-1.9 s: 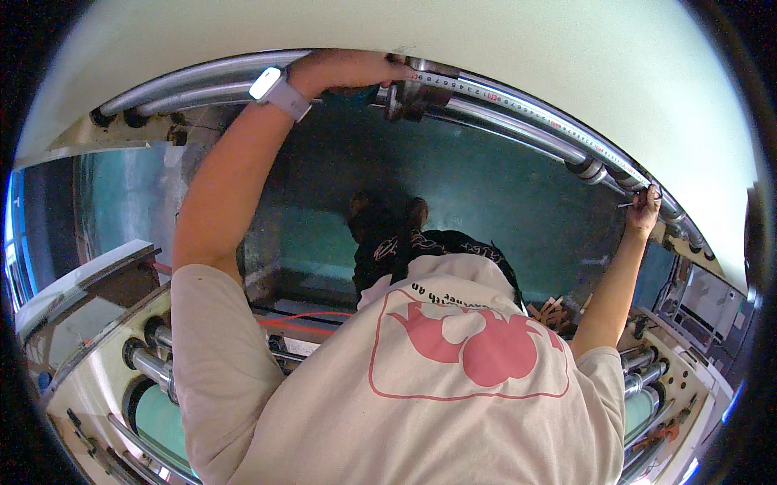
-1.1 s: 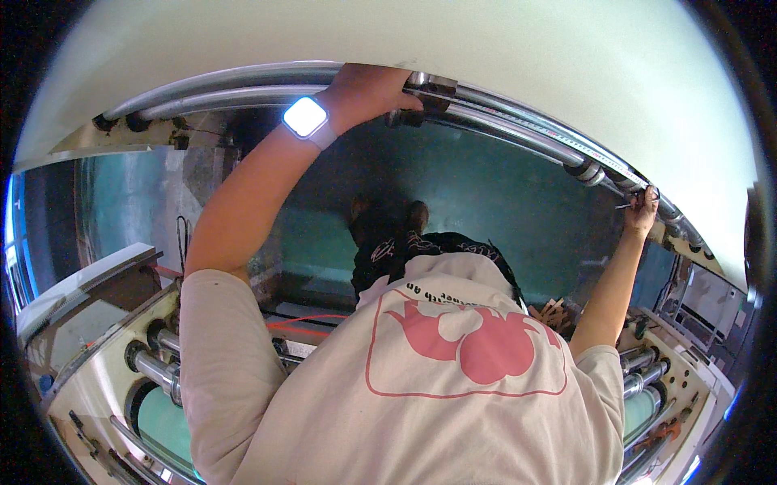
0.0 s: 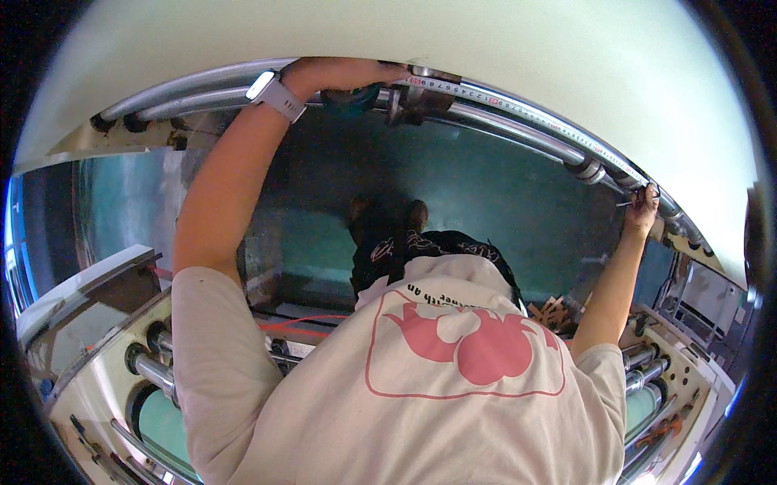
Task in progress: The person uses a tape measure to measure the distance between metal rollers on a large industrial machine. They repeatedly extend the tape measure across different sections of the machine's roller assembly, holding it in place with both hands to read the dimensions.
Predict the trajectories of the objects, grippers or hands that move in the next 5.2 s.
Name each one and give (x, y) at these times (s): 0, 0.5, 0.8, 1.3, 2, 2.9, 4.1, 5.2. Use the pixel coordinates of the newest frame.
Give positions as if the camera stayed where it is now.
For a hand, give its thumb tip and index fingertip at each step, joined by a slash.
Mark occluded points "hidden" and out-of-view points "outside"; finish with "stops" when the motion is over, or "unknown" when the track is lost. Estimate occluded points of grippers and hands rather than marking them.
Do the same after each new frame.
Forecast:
teal tape measure with white blade: (486, 98) (482, 96) (481, 95) (340, 91) (529, 120) (533, 123) (488, 100) (465, 160)
small metal hex key: (628, 204) (628, 203) (628, 203) (624, 203) (627, 203) (626, 203) (628, 205) (590, 242)
left hand: (406, 77)/(403, 57) (409, 76)/(403, 65) (411, 78)/(405, 67) (394, 71)/(390, 55) (415, 103)/(419, 56) (414, 105)/(417, 57) (409, 72)/(399, 78) (379, 140)/(369, 144)
right hand: (650, 186)/(649, 188) (652, 183)/(650, 187) (651, 184)/(649, 189) (646, 186)/(647, 193) (649, 186)/(649, 191) (648, 184)/(648, 190) (650, 185)/(650, 188) (594, 202)/(595, 207)

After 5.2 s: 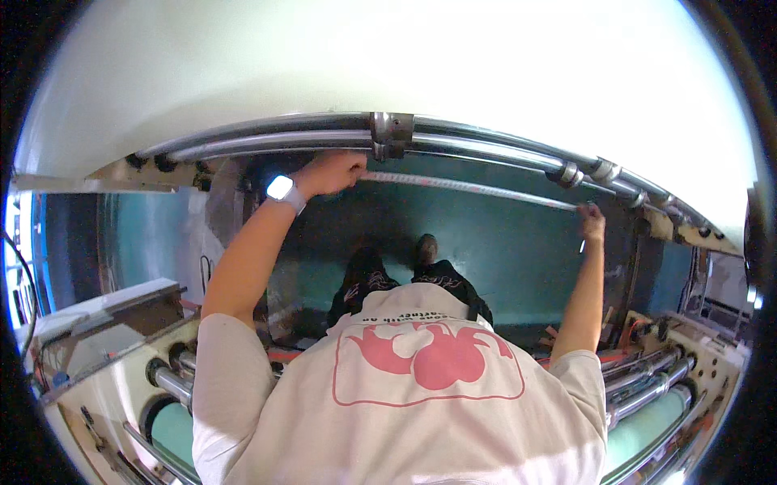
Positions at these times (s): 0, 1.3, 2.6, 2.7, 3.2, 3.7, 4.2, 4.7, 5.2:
teal tape measure with white blade: (443, 183) (303, 243) (315, 209) (319, 208) (479, 163) (504, 152) (470, 137) (454, 128) (457, 126)
small metal hex key: (583, 244) hidden (402, 149) (402, 159) (612, 202) (623, 176) (623, 183) (632, 183) (635, 182)
left hand: (363, 174)/(356, 178) (267, 252)/(263, 252) (266, 221)/(262, 223) (267, 217)/(264, 219) (379, 153)/(370, 155) (426, 144)/(414, 150) (375, 129)/(370, 134) (378, 123)/(364, 128) (376, 122)/(366, 125)
right hand: (580, 204)/(583, 208) (420, 132)/(424, 123) (398, 145)/(387, 169) (394, 158)/(385, 182) (609, 198)/(602, 196) (615, 172)/(612, 178) (621, 174)/(621, 177) (626, 174)/(627, 178) (628, 175)/(629, 177)

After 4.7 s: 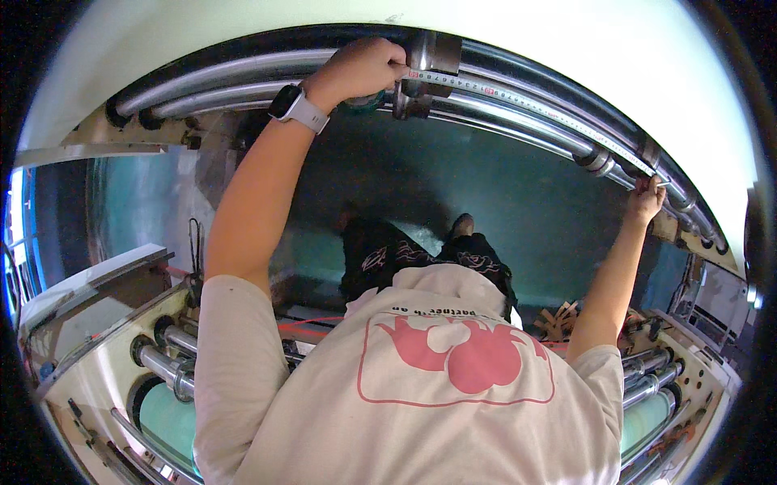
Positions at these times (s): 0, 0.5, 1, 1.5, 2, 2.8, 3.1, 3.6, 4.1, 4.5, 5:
teal tape measure with white blade: (492, 92) (495, 91) (508, 99) (499, 127) (492, 115) (496, 121) (497, 119) (495, 120) (497, 125) stops
small metal hex key: (659, 186) (661, 186) (660, 186) (599, 188) stops
left hand: (412, 71)/(392, 75) (409, 69)/(396, 73) (405, 71)/(392, 74) (391, 106)/(385, 103) (399, 97)/(392, 93) (400, 104)/(391, 89) (403, 102)/(396, 85) (401, 103)/(394, 88) (406, 116)/(394, 88) stops
right hand: (655, 176)/(655, 180) (657, 177)/(656, 179) (655, 178)/(655, 182) (615, 174)/(616, 175) (619, 166)/(619, 169) stops

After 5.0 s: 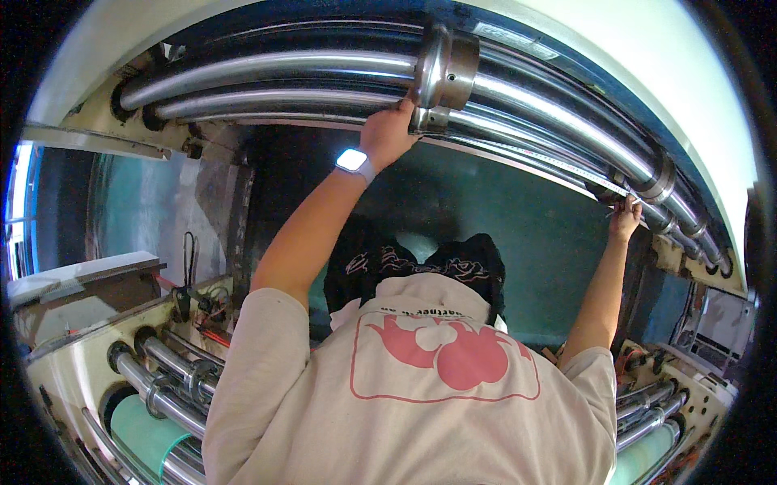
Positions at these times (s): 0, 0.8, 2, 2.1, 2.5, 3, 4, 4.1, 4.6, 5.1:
teal tape measure with white blade: (516, 153) (491, 139) (512, 152) (515, 153) (521, 156) (528, 141) (525, 141) (529, 139) (535, 148) (532, 148)
left hand: (419, 133)/(408, 106) (410, 117)/(405, 115) (418, 132)/(406, 99) (426, 135)/(410, 102) (427, 131)/(412, 103) (432, 127)/(418, 109) (436, 130)/(415, 111) (436, 126)/(421, 105) (435, 133)/(416, 112) (429, 131)/(419, 106)

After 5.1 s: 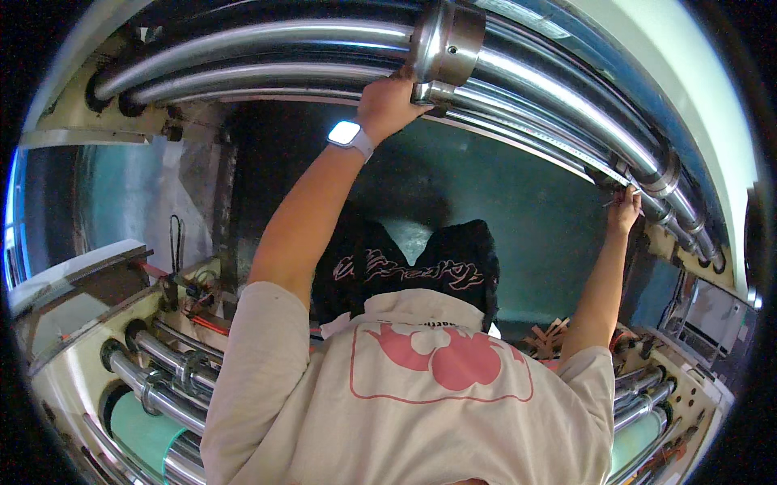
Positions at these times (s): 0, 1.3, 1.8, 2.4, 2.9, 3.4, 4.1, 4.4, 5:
teal tape measure with white blade: (534, 130) (417, 164) (429, 159) (440, 152) (483, 144) (541, 158) (513, 146) (493, 123) (488, 113)
small metal hex key: (612, 202) (416, 140) (416, 137) (412, 142) (537, 185) (599, 209) (608, 205) stops
left hand: (427, 108)/(417, 81) (303, 166)/(293, 167) (316, 154)/(300, 154) (326, 146)/(312, 145) (377, 129)/(355, 127) (482, 141)/(458, 143) (434, 128)/(424, 128) (394, 94)/(388, 97) (401, 87)/(406, 88)
right hand: (633, 185)/(630, 189) (454, 112)/(431, 104) (454, 111)/(430, 103) (452, 110)/(430, 108) (552, 177)/(538, 173) (631, 205)/(624, 198) (628, 192)/(629, 194) (632, 188)/(631, 191) (635, 188)/(632, 191)

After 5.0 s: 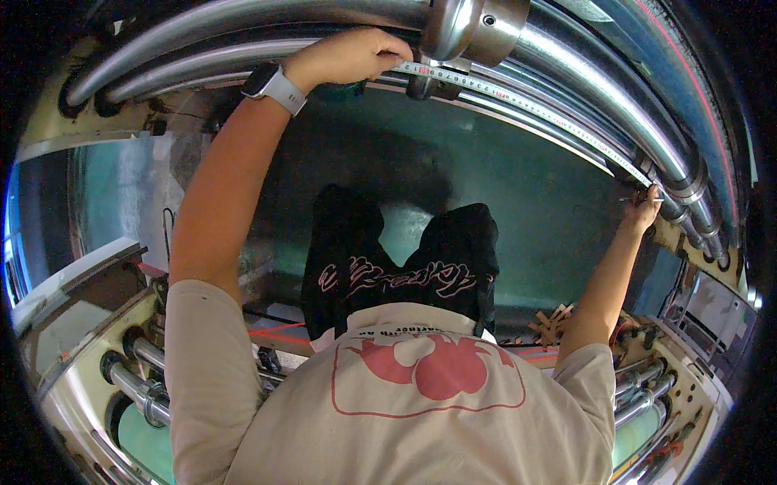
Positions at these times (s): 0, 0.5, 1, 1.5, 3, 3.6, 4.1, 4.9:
teal tape measure with white blade: (504, 95) (505, 94) (504, 94) (505, 92) (306, 251) (331, 229) (310, 256) (333, 218)
small metal hex key: (631, 200) (631, 201) (631, 200) (631, 200) (473, 95) (471, 96) (453, 107) hidden
left hand: (401, 65)/(407, 65) (404, 64)/(407, 65) (404, 64)/(407, 65) (407, 61)/(411, 64) (261, 275)/(261, 275) (278, 268)/(278, 270) (265, 296)/(268, 294) (252, 242)/(257, 239)
right hand: (655, 186)/(652, 189) (656, 187)/(652, 190) (655, 187)/(653, 191) (656, 187)/(653, 190) (468, 113)/(464, 105) (461, 105)/(471, 109) (450, 114)/(452, 126) (442, 132)/(435, 132)

